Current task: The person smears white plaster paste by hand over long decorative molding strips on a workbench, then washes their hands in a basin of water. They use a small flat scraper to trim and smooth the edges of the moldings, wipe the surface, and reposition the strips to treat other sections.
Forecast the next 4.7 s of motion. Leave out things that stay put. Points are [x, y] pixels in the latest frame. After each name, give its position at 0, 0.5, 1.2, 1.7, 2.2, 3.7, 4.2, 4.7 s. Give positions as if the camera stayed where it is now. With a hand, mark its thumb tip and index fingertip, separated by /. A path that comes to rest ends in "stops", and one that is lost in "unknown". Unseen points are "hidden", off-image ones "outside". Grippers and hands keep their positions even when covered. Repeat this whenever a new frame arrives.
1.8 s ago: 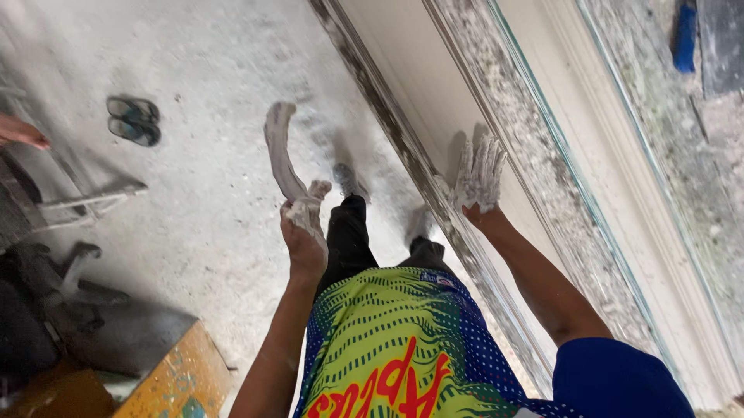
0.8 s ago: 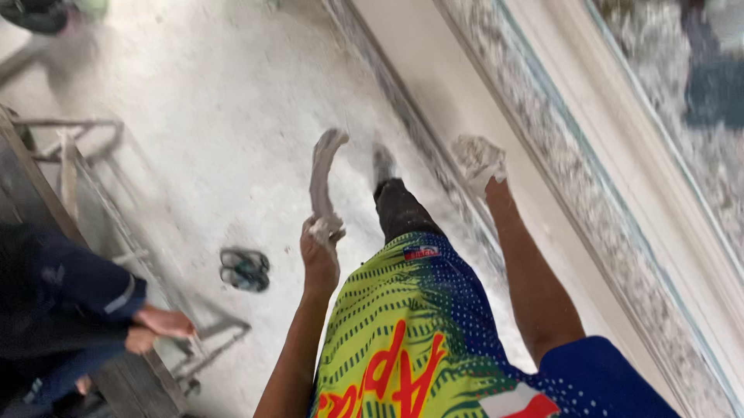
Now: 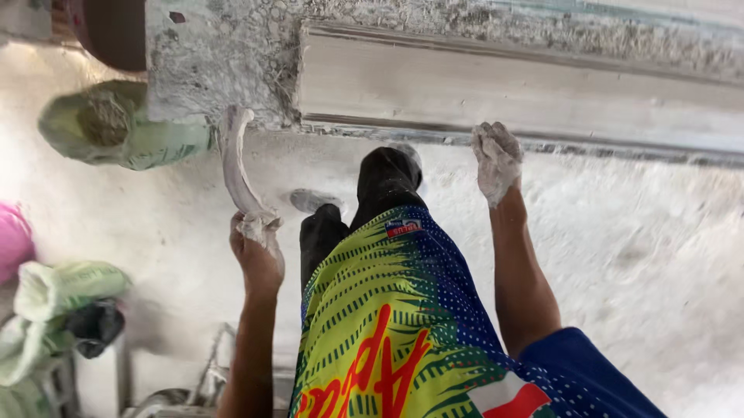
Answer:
curved pink plastic smoothing tool: [232, 166] [144, 141] [133, 143] [142, 145] [156, 145] [148, 110] [92, 99] [130, 51]
left hand: [250, 219]/[254, 212] [166, 203]/[168, 190] [152, 209]/[156, 196] [161, 212]/[163, 199] [170, 209]/[171, 196] [159, 177]/[165, 167] [89, 141]/[99, 136] [125, 84]/[131, 77]
right hand: [488, 139]/[490, 128] [488, 146]/[491, 142] [428, 143]/[452, 135] [413, 143]/[455, 129] [445, 147]/[487, 138] [496, 147]/[534, 143] [197, 165]/[188, 153] [91, 39]/[100, 34]

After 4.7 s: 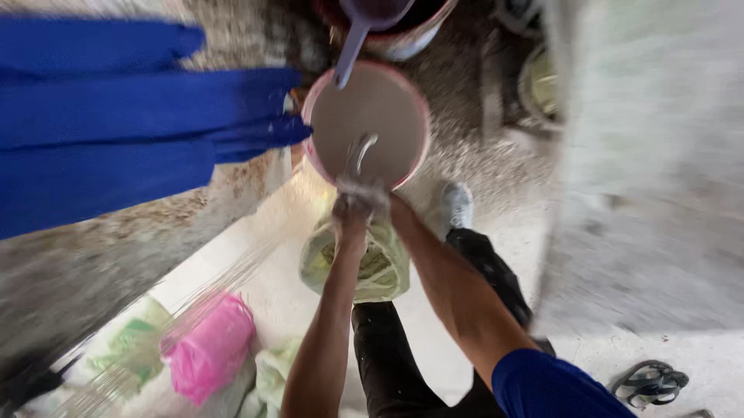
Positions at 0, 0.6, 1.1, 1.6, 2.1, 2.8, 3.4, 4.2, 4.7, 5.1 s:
curved pink plastic smoothing tool: [356, 163] hidden hidden hidden hidden hidden hidden hidden hidden [372, 149]
left hand: [357, 200]/[360, 190] [383, 167]/[382, 170] [377, 156]/[376, 156] [382, 151]/[371, 153] [399, 154]/[388, 152] [385, 159]/[380, 162] [395, 184]/[386, 180] [386, 172]/[390, 168] [386, 173]/[388, 160] [367, 149]/[367, 150]
right hand: [341, 175]/[342, 163] [370, 126]/[368, 123] [365, 142]/[364, 138] [360, 141]/[360, 137] [363, 139]/[363, 136] [365, 134]/[368, 130] [387, 120]/[383, 121] [382, 123]/[379, 127] [383, 135]/[380, 141] [390, 126]/[386, 132]

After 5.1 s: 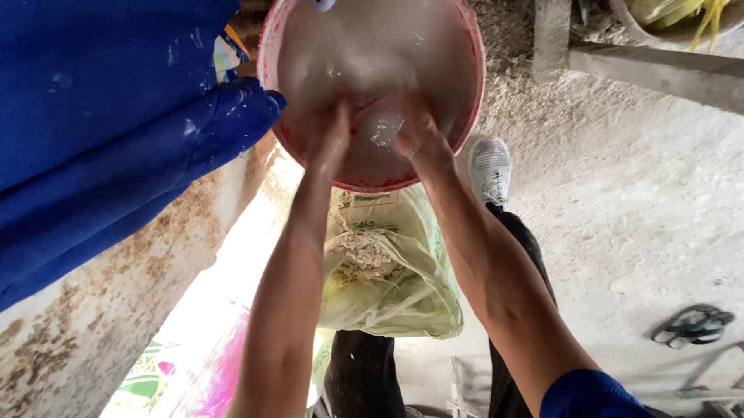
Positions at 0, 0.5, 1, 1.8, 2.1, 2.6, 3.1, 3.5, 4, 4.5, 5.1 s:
curved pink plastic smoothing tool: [366, 107] [375, 120] [383, 121] hidden hidden hidden hidden [389, 72] [343, 94] [352, 87] [365, 78]
left hand: [358, 105]/[357, 106] [347, 72]/[343, 75] [363, 116]/[365, 121] [390, 122]/[376, 122] [382, 119]/[366, 119] [420, 180]/[389, 159] [381, 105]/[360, 97] [391, 81]/[368, 55] [373, 125]/[362, 103] [380, 144]/[376, 114] [390, 140]/[382, 99]
right hand: [391, 67]/[386, 79] [396, 110]/[385, 110] [387, 78]/[376, 91] [380, 59]/[374, 66] [368, 74]/[367, 74] [348, 46]/[354, 41] [325, 156]/[366, 126] [342, 140]/[357, 127] [321, 121]/[341, 116] [346, 103]/[345, 113] [351, 69]/[346, 74]

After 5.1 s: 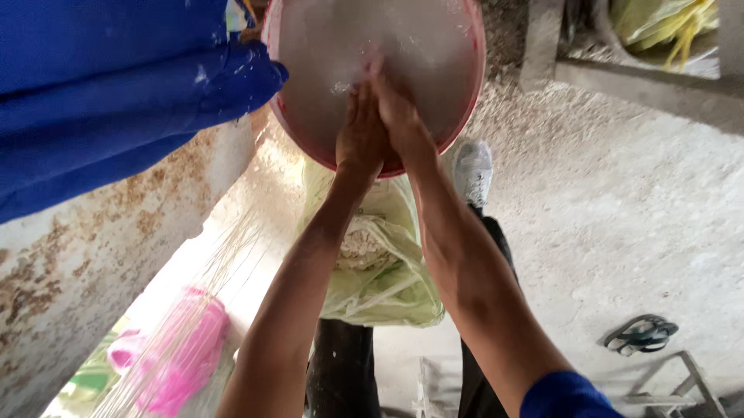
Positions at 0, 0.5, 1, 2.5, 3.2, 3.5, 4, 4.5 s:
curved pink plastic smoothing tool: [371, 64] [363, 69] [379, 93] hidden hidden hidden hidden hidden
blue patterned cloth: [122, 87] [122, 87] [122, 87] outside hidden hidden hidden hidden
left hand: [384, 133]/[379, 91] [380, 129]/[381, 88] [380, 154]/[386, 123] outside unknown
right hand: [356, 55]/[348, 61] [364, 54]/[359, 56] [384, 72]/[364, 85] outside unknown

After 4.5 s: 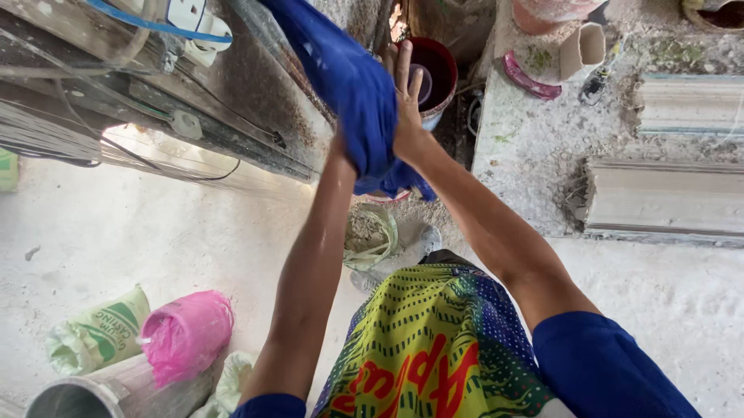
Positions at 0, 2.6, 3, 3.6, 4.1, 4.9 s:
blue patterned cloth: [355, 99] [389, 126] [360, 106] [366, 100] [334, 81] [320, 94]
left hand: [339, 94]/[359, 69] [423, 144]/[436, 139] [352, 102]/[370, 100] [366, 96]/[368, 101] [364, 95]/[364, 94] [377, 104]/[383, 81]
right hand: [378, 104]/[356, 57] outside [359, 100]/[345, 99] [397, 108]/[377, 115] [341, 75]/[331, 90] [337, 114]/[382, 96]

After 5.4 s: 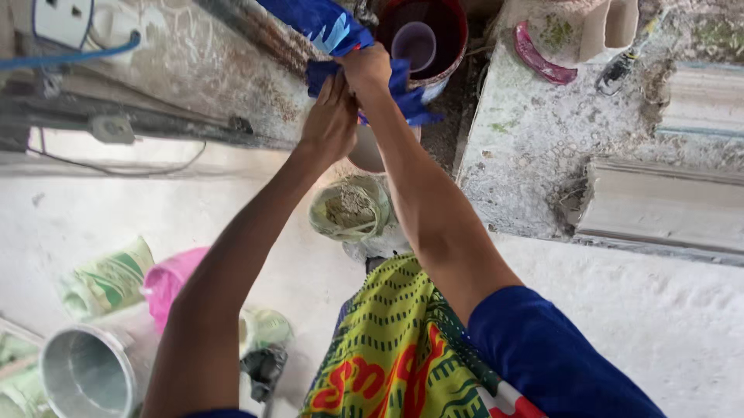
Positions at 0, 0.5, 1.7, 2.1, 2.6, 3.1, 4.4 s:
blue patterned cloth: [337, 35] [247, 31] [307, 88] stops
large dark flat scraper blade: hidden hidden hidden hidden outside outside [616, 122]
small plaster-stained scraper: [616, 72] [616, 72] [616, 72] [616, 72] [616, 72] [604, 63] [480, 179]
left hand: [346, 119]/[354, 94] [327, 116]/[345, 104] [558, 360]/[574, 334] outside [610, 251]/[604, 246] [623, 76]/[612, 59] [479, 218]/[472, 207]
right hand: [329, 43]/[358, 38] [317, 105]/[349, 84] [519, 297]/[523, 291] [580, 284]/[579, 273] outside outside [636, 165]/[645, 150]

